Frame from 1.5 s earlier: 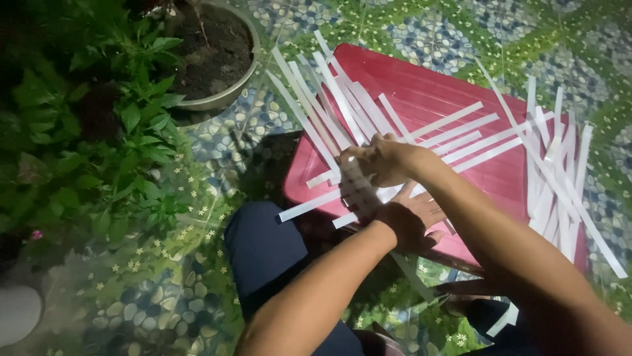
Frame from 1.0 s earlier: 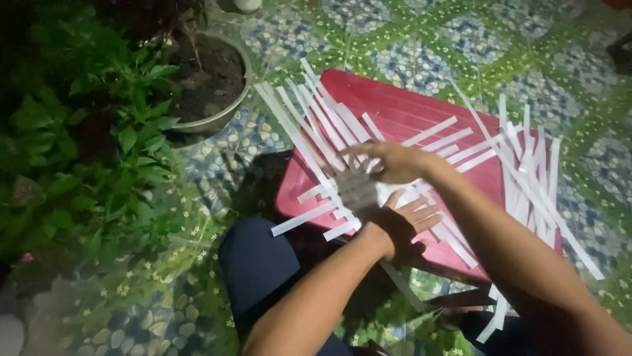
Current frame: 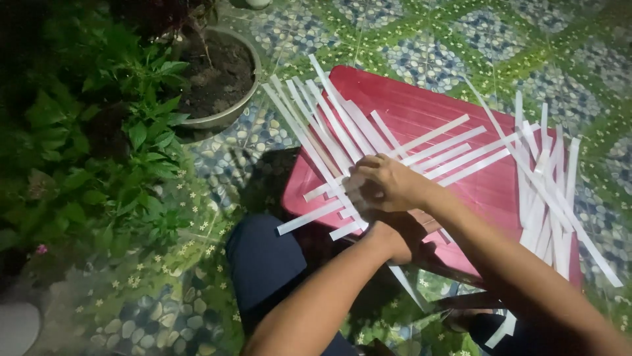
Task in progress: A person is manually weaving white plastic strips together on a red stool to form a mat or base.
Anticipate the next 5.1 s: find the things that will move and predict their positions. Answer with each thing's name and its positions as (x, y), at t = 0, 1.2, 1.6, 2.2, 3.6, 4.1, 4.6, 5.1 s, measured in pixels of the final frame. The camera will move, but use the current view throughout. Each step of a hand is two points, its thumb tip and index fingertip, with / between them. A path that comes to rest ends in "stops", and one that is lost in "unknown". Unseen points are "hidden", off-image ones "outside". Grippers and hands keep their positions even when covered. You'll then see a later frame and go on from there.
left hand: (428, 254)/(417, 244) (419, 245)/(426, 235) (423, 243)/(427, 238) (429, 249)/(410, 243) (416, 255)/(403, 250) (423, 252)/(405, 247) (438, 247)/(426, 233) (484, 259)/(479, 220)
right hand: (361, 202)/(355, 182) (367, 204)/(358, 174) (368, 202)/(362, 180) (399, 186)/(393, 155) (389, 174)/(361, 162) (390, 179)/(370, 166) (454, 176)/(450, 141) (501, 211)/(513, 189)

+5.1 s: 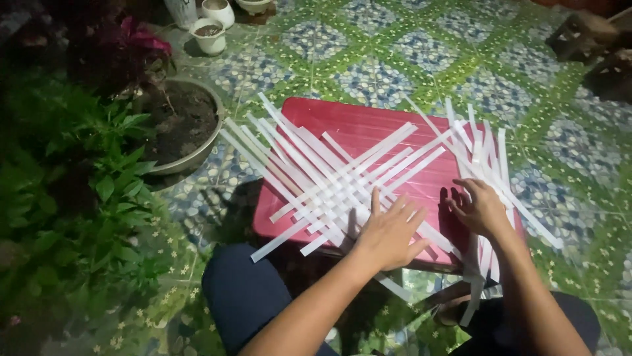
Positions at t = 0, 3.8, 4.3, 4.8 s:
long white plastic strip: (461, 160) (477, 172) (537, 220) (492, 237)
right hand: (450, 201)/(456, 180) (480, 166)/(474, 168) (530, 218)/(526, 211) (505, 245)/(501, 248)

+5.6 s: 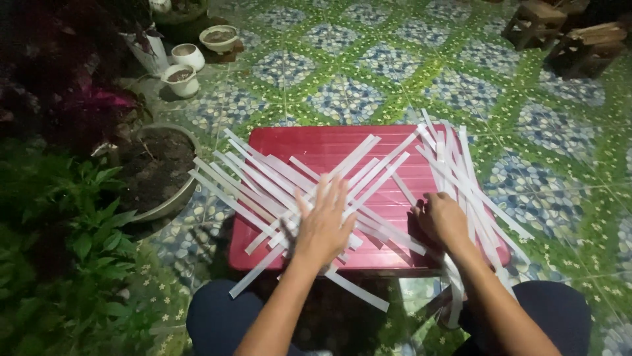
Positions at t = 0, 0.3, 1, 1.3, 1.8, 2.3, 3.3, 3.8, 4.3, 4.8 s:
long white plastic strip: (442, 235) (438, 228) (445, 228) (446, 227) (458, 229) (464, 232) (469, 221) (473, 221) (469, 224) (473, 208)
left hand: (357, 215)/(346, 184) (380, 208)/(368, 183) (371, 206)/(367, 186) stops
right hand: (416, 211)/(422, 201) (414, 203)/(413, 201) (413, 201)/(409, 193) (408, 195)/(403, 182) (406, 182)/(406, 174) (406, 180)/(409, 174) (403, 181)/(402, 175) (405, 180)/(406, 173) (411, 175)/(409, 173) (412, 172)/(421, 170)

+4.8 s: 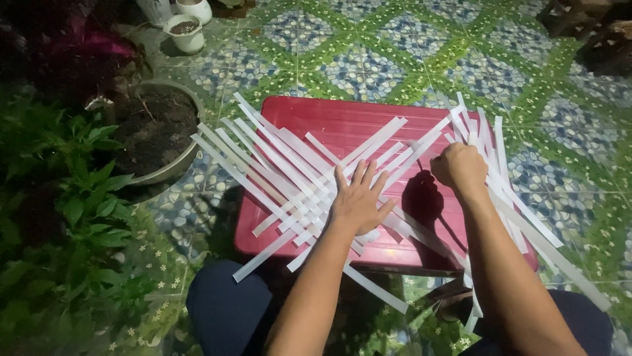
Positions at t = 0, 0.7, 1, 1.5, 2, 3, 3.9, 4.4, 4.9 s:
long white plastic strip: (504, 210) (503, 199) (484, 212) (459, 218) (436, 226) (421, 196) (391, 179) stops
left hand: (394, 200)/(386, 174) (395, 199)/(387, 173) (395, 198)/(385, 169) (397, 194)/(385, 164) (384, 184)/(367, 169) (375, 185)/(355, 165) (354, 195)/(355, 188) (356, 193)/(351, 181) (354, 192)/(348, 174)
right hand: (440, 163)/(450, 161) (433, 158)/(436, 159) (429, 159)/(436, 160) (404, 176)/(398, 171) (390, 185)/(386, 187) (393, 178)/(399, 171) (337, 163)/(332, 154) (341, 155)/(340, 136) (342, 150)/(354, 118)

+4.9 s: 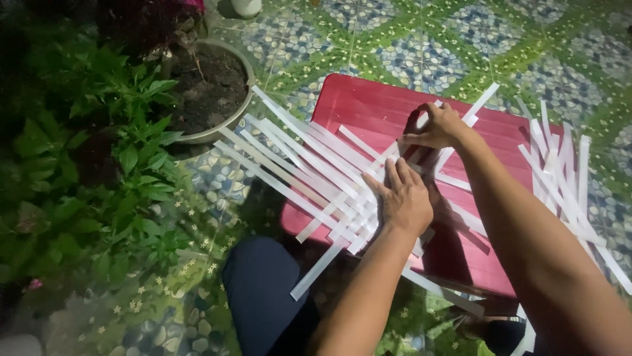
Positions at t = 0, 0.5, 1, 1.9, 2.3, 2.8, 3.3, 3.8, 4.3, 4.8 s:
long white plastic strip: (455, 183) (455, 183) (455, 183) (450, 181) (451, 186) (454, 182) (472, 187) (472, 189) (468, 210) (457, 199)
left hand: (414, 192)/(408, 171) (429, 188)/(414, 176) (429, 187)/(411, 171) (418, 190)/(413, 176) (416, 194)/(413, 176) (418, 193)/(414, 174) (422, 193)/(411, 170) stops
right hand: (401, 144)/(418, 111) (422, 113)/(434, 93) (409, 104)/(415, 98) (394, 158)/(392, 145) (398, 151)/(398, 140) (403, 155)/(406, 149) (411, 161)/(414, 153) (463, 181)/(458, 165) (444, 194)/(441, 180) (440, 189)/(436, 181)

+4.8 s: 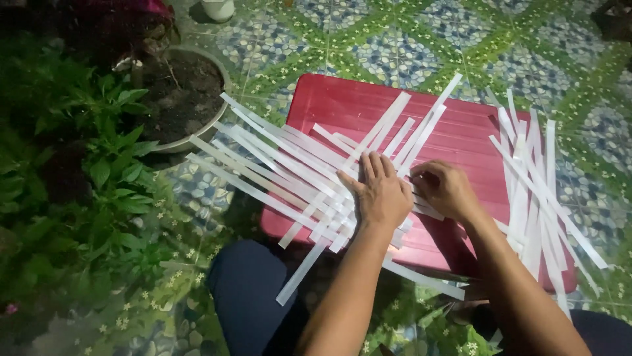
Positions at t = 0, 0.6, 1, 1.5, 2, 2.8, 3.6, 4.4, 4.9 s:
long white plastic strip: (433, 190) (426, 185) (425, 180) (437, 185) (423, 179) (425, 178) (423, 186) (427, 185) (419, 185)
left hand: (398, 182)/(384, 157) (398, 182)/(379, 157) (384, 177)/(375, 162) (365, 165)/(356, 132) (358, 210)/(341, 171) (364, 203)/(341, 170) (361, 206)/(340, 170) (367, 202)/(341, 170) (367, 200)/(342, 169)
right hand: (416, 182)/(412, 174) (413, 179)/(410, 171) (390, 169)/(379, 157) (385, 171)/(374, 163) (364, 181)/(367, 168) (369, 175)/(373, 157) (364, 180)/(366, 163) (426, 175)/(422, 165) (399, 190)/(398, 177)

